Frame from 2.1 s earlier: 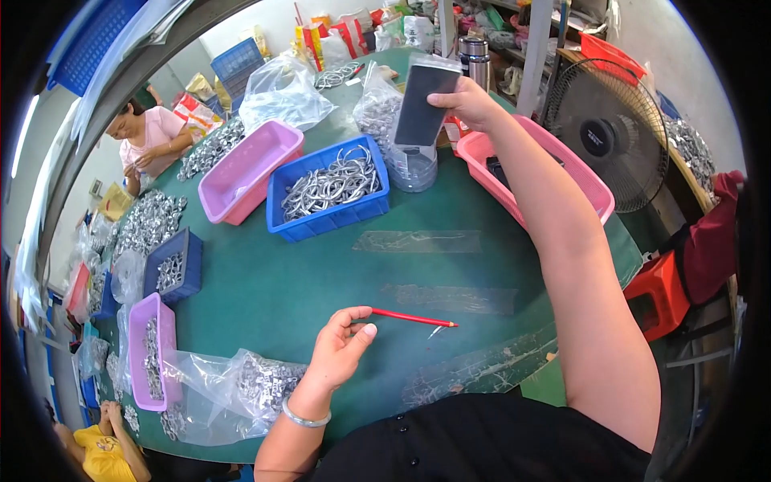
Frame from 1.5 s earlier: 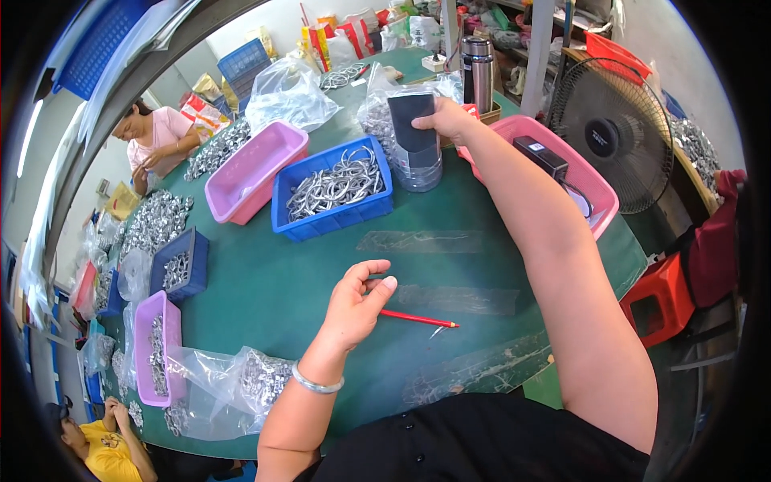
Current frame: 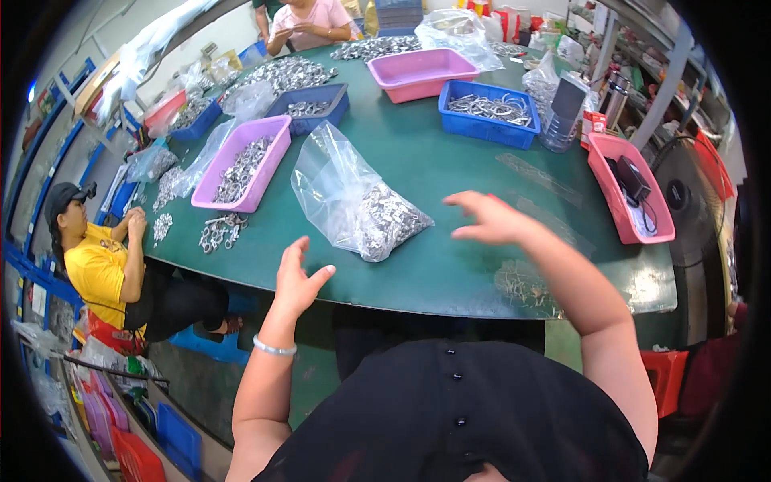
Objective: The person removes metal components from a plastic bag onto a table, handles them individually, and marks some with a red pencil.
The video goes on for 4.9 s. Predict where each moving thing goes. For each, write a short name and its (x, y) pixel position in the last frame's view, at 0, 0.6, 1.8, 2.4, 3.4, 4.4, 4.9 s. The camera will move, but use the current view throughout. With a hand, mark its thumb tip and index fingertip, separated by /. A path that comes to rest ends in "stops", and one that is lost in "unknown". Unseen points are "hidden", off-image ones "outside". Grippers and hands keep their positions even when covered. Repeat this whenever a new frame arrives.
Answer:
clear plastic bag: (349, 195) (355, 189) (444, 197) (451, 201) (454, 201) (480, 197) (459, 153)
heap of small metal components: (388, 222) (390, 216) (435, 215) (450, 219) (456, 219) (469, 213) (476, 176)
red pencil: hidden (511, 207) (567, 222) stops
left hand: (330, 269)/(306, 240) (372, 241)/(365, 193) (426, 179)/(425, 191) (398, 199)/(393, 195) (395, 235)/(409, 202) (431, 176)/(425, 178) (439, 66)/(428, 70)
right hand: (456, 238)/(447, 201) (528, 224)/(527, 218) (463, 222)/(463, 230) (538, 238)/(538, 235) (544, 258)/(543, 256) (549, 299)/(544, 302) (530, 372)/(529, 377)

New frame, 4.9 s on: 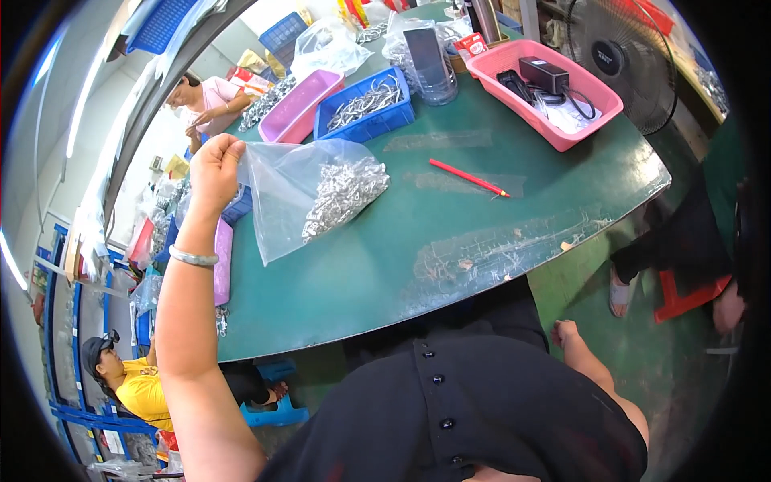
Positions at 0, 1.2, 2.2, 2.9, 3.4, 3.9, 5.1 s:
clear plastic bag: (307, 190) (205, 187) (255, 219) (223, 261) (265, 279) (266, 285) (258, 258)
heap of small metal components: (345, 193) (338, 217) stops
left hand: (241, 141)/(238, 148) (133, 182)/(137, 183) (258, 270)/(239, 255) (196, 236)/(199, 233) (246, 266)/(244, 271) (259, 290)/(248, 292) (259, 266)/(262, 255)
right hand: (556, 317)/(556, 323) (542, 291)/(545, 280) (277, 185)/(277, 152) (212, 250)/(213, 251) (271, 265)/(265, 253) (277, 279)/(267, 280) (280, 256)/(281, 256)

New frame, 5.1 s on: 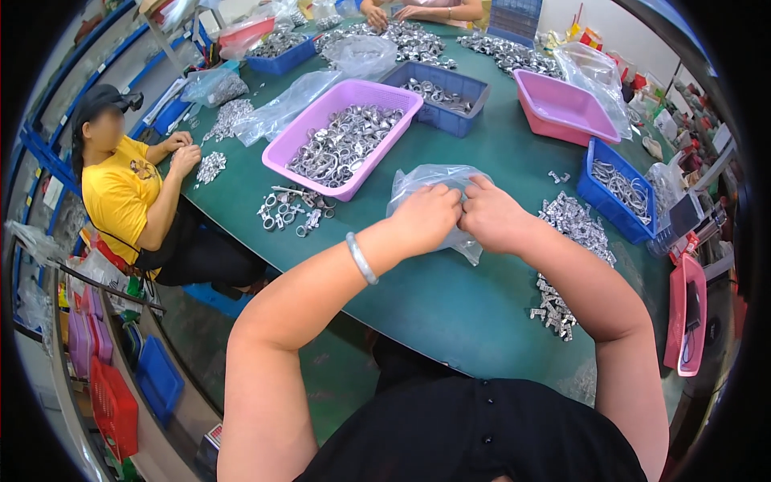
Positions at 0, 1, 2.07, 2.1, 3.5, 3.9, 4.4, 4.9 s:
small silver metal bracket: hidden hidden (540, 317) (540, 325) (558, 349) (551, 343) stops
left hand: (450, 216)/(463, 208) (439, 211)/(436, 200) (509, 343)/(512, 328) (516, 348)/(518, 331) (549, 341)/(553, 341) (541, 335)/(548, 335) stops
right hand: (478, 230)/(476, 228) (575, 262)/(566, 247) (539, 329)/(542, 316) (540, 332)/(542, 315) (571, 354)/(568, 347) (564, 349)/(561, 342) stops

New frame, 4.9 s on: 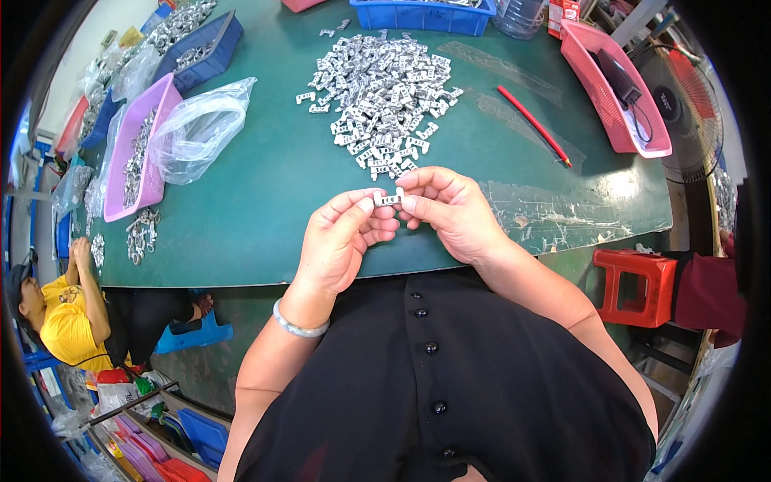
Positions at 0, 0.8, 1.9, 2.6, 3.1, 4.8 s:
right hand: (409, 200)/(401, 185) (401, 208)/(396, 186) (408, 201)/(398, 190) (403, 214)/(395, 208) (406, 211)/(397, 204) (409, 200)/(398, 199)

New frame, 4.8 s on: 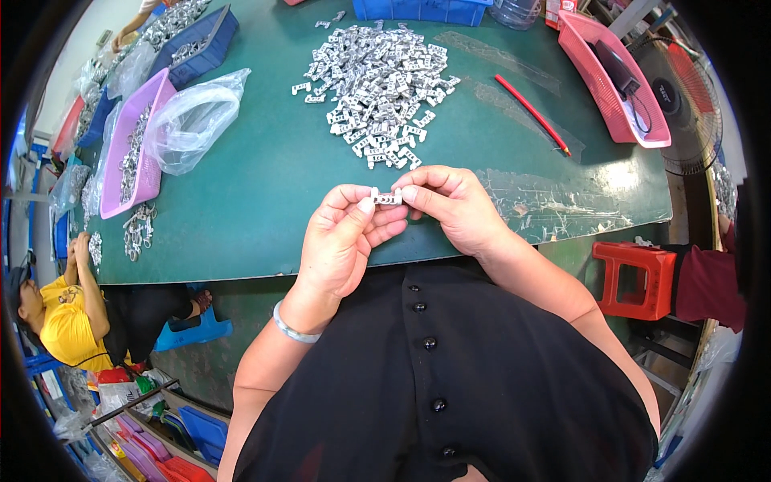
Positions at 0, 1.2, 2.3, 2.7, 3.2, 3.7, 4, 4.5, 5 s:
small silver metal bracket: (387, 198) (355, 206) hidden hidden hidden hidden hidden hidden (362, 218)
small silver metal bracket: hidden (404, 157) (387, 200) (382, 198) stops
left hand: (366, 197)/(373, 192) (311, 178)/(374, 176) (368, 196)/(372, 194) (360, 198)/(366, 196) unknown
right hand: (407, 190)/(396, 190) (406, 163)/(400, 147) (401, 208)/(377, 176) (401, 206)/(379, 172) (400, 200)/(382, 169) (400, 198)/(385, 171) (401, 198)/(386, 167) (396, 199)/(383, 170) (393, 199)/(386, 183)

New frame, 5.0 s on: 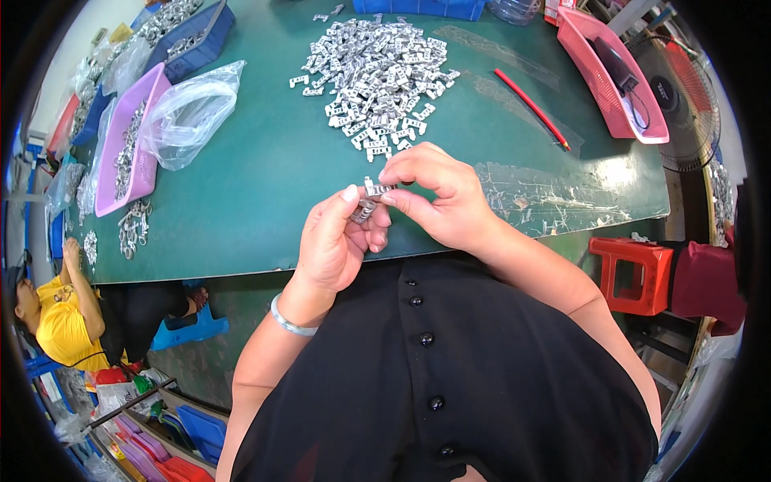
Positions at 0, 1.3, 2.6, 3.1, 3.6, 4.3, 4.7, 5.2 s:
small silver metal bracket: (363, 211) hidden hidden hidden (350, 201) hidden hidden hidden
right hand: (394, 192)/(387, 176) (400, 194)/(388, 154) (395, 190)/(385, 157) (394, 190)/(384, 158) (393, 192)/(382, 158) (392, 198)/(383, 163) (391, 198)/(382, 163) (386, 197)/(376, 166)

